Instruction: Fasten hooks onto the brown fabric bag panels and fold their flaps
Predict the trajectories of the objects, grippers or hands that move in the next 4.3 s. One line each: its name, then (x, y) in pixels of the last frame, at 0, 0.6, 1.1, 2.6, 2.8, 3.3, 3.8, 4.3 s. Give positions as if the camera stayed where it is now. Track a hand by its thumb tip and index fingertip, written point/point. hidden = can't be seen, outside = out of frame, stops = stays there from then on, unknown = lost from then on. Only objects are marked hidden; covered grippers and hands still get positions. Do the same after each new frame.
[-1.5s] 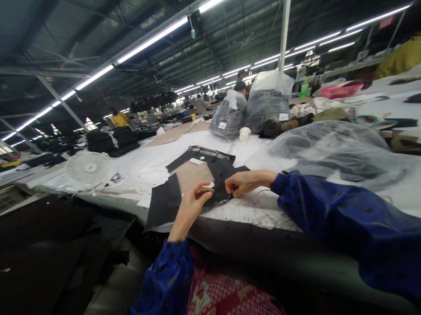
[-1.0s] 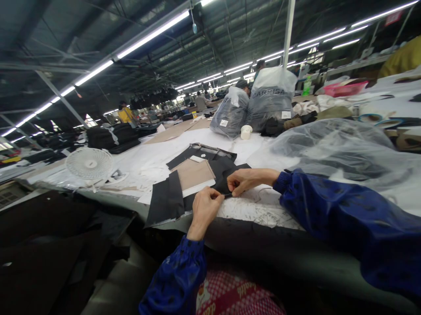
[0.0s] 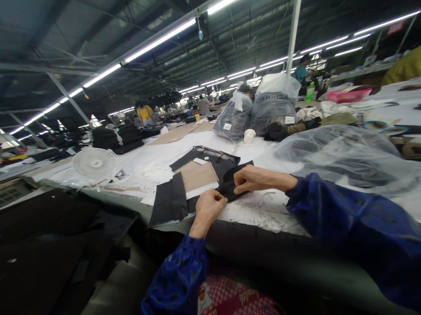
brown bag panel with black lining and tan pocket: (199, 184) (199, 185) (199, 184) (209, 182) stops
left hand: (224, 200)/(225, 203) (218, 197)/(219, 197) (218, 201)/(218, 205) (226, 199)/(226, 203) (226, 199)/(227, 204) (216, 202)/(216, 202) (215, 202)/(216, 209) (208, 205)/(212, 203)
right hand: (235, 194)/(238, 192) (230, 200)/(228, 198) (227, 201)/(230, 198) (235, 199)/(235, 192) (235, 199)/(230, 199) (230, 201)/(231, 199) (223, 203)/(231, 199) (224, 203)/(217, 204)

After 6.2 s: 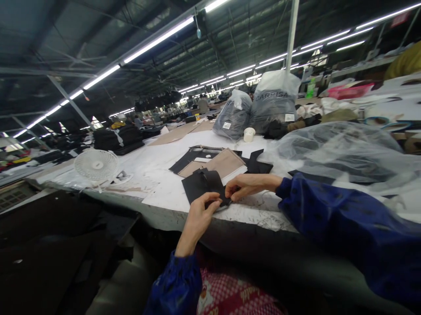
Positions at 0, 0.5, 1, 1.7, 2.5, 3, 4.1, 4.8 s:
left hand: (221, 201)/(223, 199) (224, 202)/(224, 208) (221, 202)/(223, 207) (216, 200)/(214, 196) (206, 200)/(209, 200) (208, 204)/(208, 209) (194, 207)/(196, 213) (200, 209)/(199, 215)
right hand: (232, 200)/(228, 200) (232, 204)/(230, 199) (230, 202)/(230, 200) (228, 200)/(224, 200) (224, 203)/(218, 204) (219, 206)/(220, 204) (208, 211)/(218, 203) (208, 210)/(218, 203)

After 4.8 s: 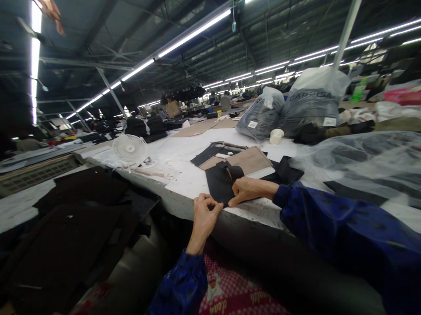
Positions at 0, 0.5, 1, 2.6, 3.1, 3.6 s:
brown bag panel with black lining and tan pocket: (246, 171) (246, 169) (233, 173) (47, 250) stops
brown bag panel with tan pocket and grey edge strip: (220, 154) (220, 154) (220, 154) (230, 163) (221, 163) (217, 158)
left hand: (221, 203)/(220, 209) (226, 209)/(228, 202) (206, 190)/(209, 198) (143, 202)/(137, 195) (226, 187)/(224, 177) (196, 166)/(201, 165)
right hand: (229, 206)/(239, 201) (229, 202)/(241, 200) (223, 201)/(223, 192) (241, 153)/(246, 159) unknown

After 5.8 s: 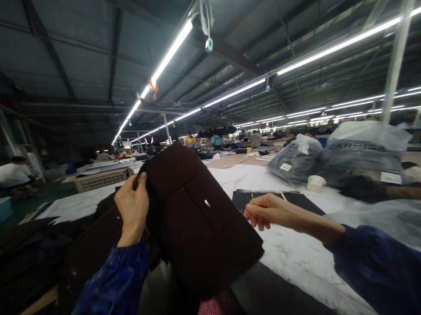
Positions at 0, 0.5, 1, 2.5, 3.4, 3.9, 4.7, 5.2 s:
brown bag panel with tan pocket and grey edge strip: (197, 219) (230, 247) (281, 292) outside outside outside outside outside
right hand: (242, 206)/(248, 221) (254, 180)/(238, 197) (278, 255)/(250, 230) (281, 282)/(267, 264) (284, 284)/(265, 269) (276, 289)/(264, 265) (263, 245)/(257, 243) (259, 253)/(263, 249)

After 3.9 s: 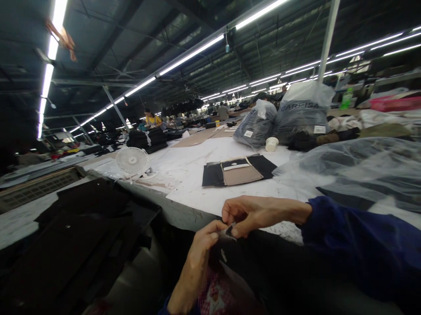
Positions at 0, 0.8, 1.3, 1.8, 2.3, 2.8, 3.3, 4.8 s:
brown bag panel with tan pocket and grey edge strip: (250, 271) (252, 265) (239, 262) (246, 264) (246, 268) (243, 273) (243, 274) (264, 243)
left hand: (222, 231)/(234, 238) (231, 231)/(229, 237) (218, 218)/(217, 222) (219, 218)/(221, 222) (222, 221)/(224, 225) (227, 225)/(226, 232) (232, 229)/(224, 232) (215, 215)/(209, 221)
right hand: (235, 241)/(226, 224) (223, 209)/(220, 207) (216, 219)/(222, 212) (227, 219)/(225, 223) (224, 209)/(228, 214) (226, 226)/(221, 228) (229, 229)/(228, 229) unknown

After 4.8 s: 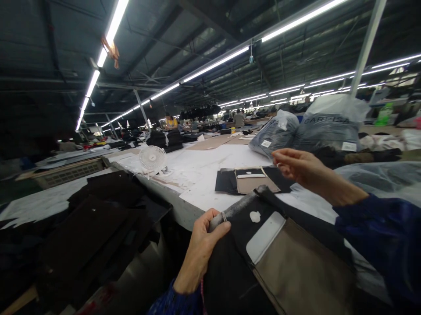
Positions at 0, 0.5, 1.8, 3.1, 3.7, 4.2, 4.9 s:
brown bag panel with tan pocket and grey edge strip: (283, 258) (292, 264) (293, 270) (292, 274) (298, 278) (353, 300) (266, 263)
left hand: (232, 220)/(225, 226) (245, 226)/(238, 231) (240, 224)/(237, 233) (232, 227)/(233, 233) (239, 229)/(234, 231) (270, 238)/(264, 237) (223, 226)/(215, 234)

